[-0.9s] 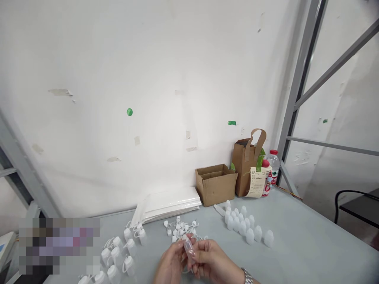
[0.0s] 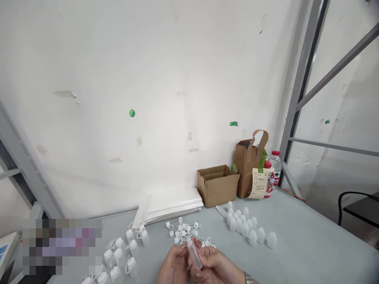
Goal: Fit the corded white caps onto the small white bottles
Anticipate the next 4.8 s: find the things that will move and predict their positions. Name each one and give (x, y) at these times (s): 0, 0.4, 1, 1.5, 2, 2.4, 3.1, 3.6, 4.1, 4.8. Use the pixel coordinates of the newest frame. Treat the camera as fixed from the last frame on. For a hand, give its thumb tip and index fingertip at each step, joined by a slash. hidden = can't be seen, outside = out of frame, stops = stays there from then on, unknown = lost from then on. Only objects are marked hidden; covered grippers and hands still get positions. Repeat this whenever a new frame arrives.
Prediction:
small translucent white bottle: (194, 254) (191, 253) (191, 249) (193, 254) (190, 251) (191, 253) (190, 255) (190, 256) (189, 258) (196, 240)
left hand: (189, 244)/(195, 242) (185, 238)/(192, 237) (187, 241)/(193, 235) (186, 245)/(193, 238) (185, 246)/(192, 233) (187, 245)/(191, 236) (186, 246)/(190, 242) (186, 244)/(190, 240) (184, 240)/(190, 234) (185, 239)/(185, 236)
right hand: (200, 259)/(190, 265) (196, 254)/(191, 262) (187, 260)/(194, 253) (186, 261)/(194, 260) (190, 257)/(193, 259) (193, 254)/(192, 266) (193, 258)/(188, 267) (191, 259)/(188, 270) (189, 268)/(186, 271) (193, 251)/(199, 247)

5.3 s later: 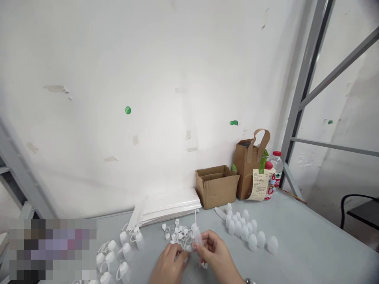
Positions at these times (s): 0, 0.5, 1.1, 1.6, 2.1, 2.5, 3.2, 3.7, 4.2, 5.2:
small translucent white bottle: (197, 236) (193, 242) (190, 262) (191, 260) (192, 259) (191, 261) (192, 258) (190, 258) (187, 256) (185, 258)
small white cap: hidden (175, 241) (182, 249) (181, 250) (181, 249) (179, 250) (181, 249) (178, 249) stops
thin white cap cord: (196, 217) (190, 223) (181, 237) (172, 250) (174, 253) (175, 243) (172, 248) (183, 244) (183, 243) (188, 251)
left hand: (187, 260)/(191, 254) (179, 245)/(178, 239) (180, 245)/(182, 244) (181, 247)/(179, 242) (181, 248)/(181, 241) (179, 247)/(183, 244) (181, 247)/(183, 245) (180, 246)/(182, 241) (179, 243)/(179, 242) (178, 245)/(177, 244)
right hand: (192, 244)/(196, 243) (187, 253)/(193, 251) (191, 275)/(192, 268) (197, 264)/(193, 264) (194, 262)/(192, 258) (193, 264)/(191, 263) (193, 264)/(194, 264) (185, 265)/(188, 262) (187, 258)/(187, 257) (186, 262)/(187, 264)

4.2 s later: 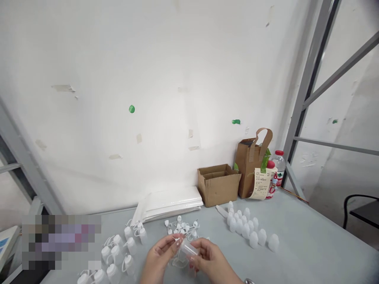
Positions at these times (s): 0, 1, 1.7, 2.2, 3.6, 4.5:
small translucent white bottle: (189, 251) (187, 253) (188, 258) (191, 251) (185, 259) (185, 253)
small white cap: (179, 242) (179, 244) (179, 252) (181, 246) (177, 253) (181, 245)
thin white cap cord: (185, 239) (190, 246) (184, 247) hidden (171, 262) (176, 253)
left hand: (181, 239)/(182, 237) (180, 240)/(179, 239) (184, 246)/(184, 250) (179, 238)/(182, 240) (173, 235)/(171, 228) (173, 238)/(172, 233)
right hand: (189, 252)/(189, 252) (188, 256)/(189, 259) (191, 264)/(189, 258) (195, 261)/(190, 253) (190, 252)/(191, 263) (189, 248)/(191, 261)

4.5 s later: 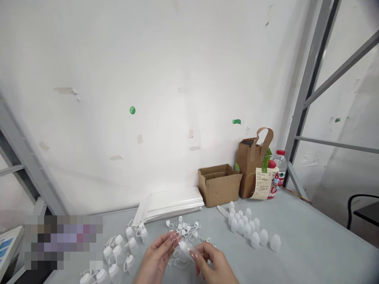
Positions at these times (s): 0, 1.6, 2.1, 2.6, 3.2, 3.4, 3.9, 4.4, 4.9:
small translucent white bottle: (186, 253) (164, 228) (141, 255) (142, 251) stops
small white cap: (182, 245) (164, 219) (141, 247) stops
thin white cap cord: (177, 253) (167, 212) hidden hidden hidden hidden hidden hidden hidden
small translucent white bottle: hidden (230, 222) (230, 222) (230, 225) (230, 228) (220, 236) (208, 226) (198, 239) (199, 241)
thin white cap cord: hidden hidden hidden hidden hidden hidden hidden (178, 246) (177, 260)
right hand: (190, 248)/(192, 262) (162, 231)/(165, 230) (140, 259)/(146, 256) (223, 217)/(218, 215) (230, 218)/(231, 225) (220, 225)/(221, 230) (207, 223)/(208, 223) (198, 228)/(200, 235) (198, 232)/(195, 237)

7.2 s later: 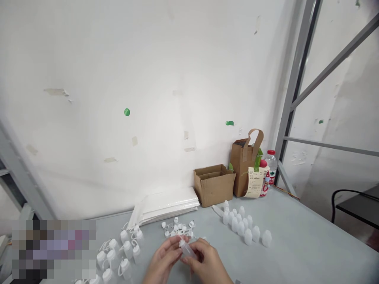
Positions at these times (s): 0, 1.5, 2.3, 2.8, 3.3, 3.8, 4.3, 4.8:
small translucent white bottle: (188, 251) (185, 251) (184, 250) (182, 249) (182, 252) (181, 254) (181, 257) (188, 249)
right hand: (185, 260)/(183, 257) (182, 259)/(181, 258) (178, 257)/(183, 261) (182, 259)/(180, 264) (181, 261)/(180, 267) (182, 263)/(182, 269) (178, 270)/(181, 269) (180, 258)/(186, 251)

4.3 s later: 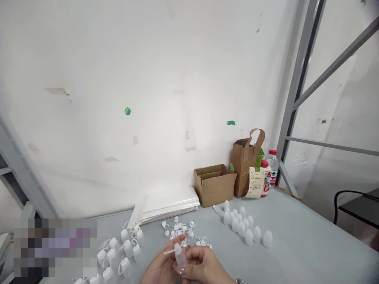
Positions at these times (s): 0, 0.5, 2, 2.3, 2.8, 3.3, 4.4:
small translucent white bottle: (181, 257) (188, 249) (167, 240) (169, 242) (173, 238) (183, 247) (186, 266)
thin white cap cord: (169, 252) (170, 245) (154, 225) (153, 234) (160, 244) hidden (189, 240)
small white cap: hidden hidden hidden (202, 242) (203, 242) (201, 231) (193, 248)
left hand: (177, 244)/(185, 236) (182, 245)/(184, 237) (167, 230)/(163, 224) (170, 234)/(160, 233) (176, 237)/(167, 243) (187, 248)/(174, 254) (190, 253)/(191, 236)
right hand: (178, 270)/(181, 268) (180, 257)/(186, 251) (202, 229)/(200, 227) (207, 244)/(207, 237) (207, 247)/(205, 247) (199, 230)/(202, 233) (193, 250)/(190, 246)

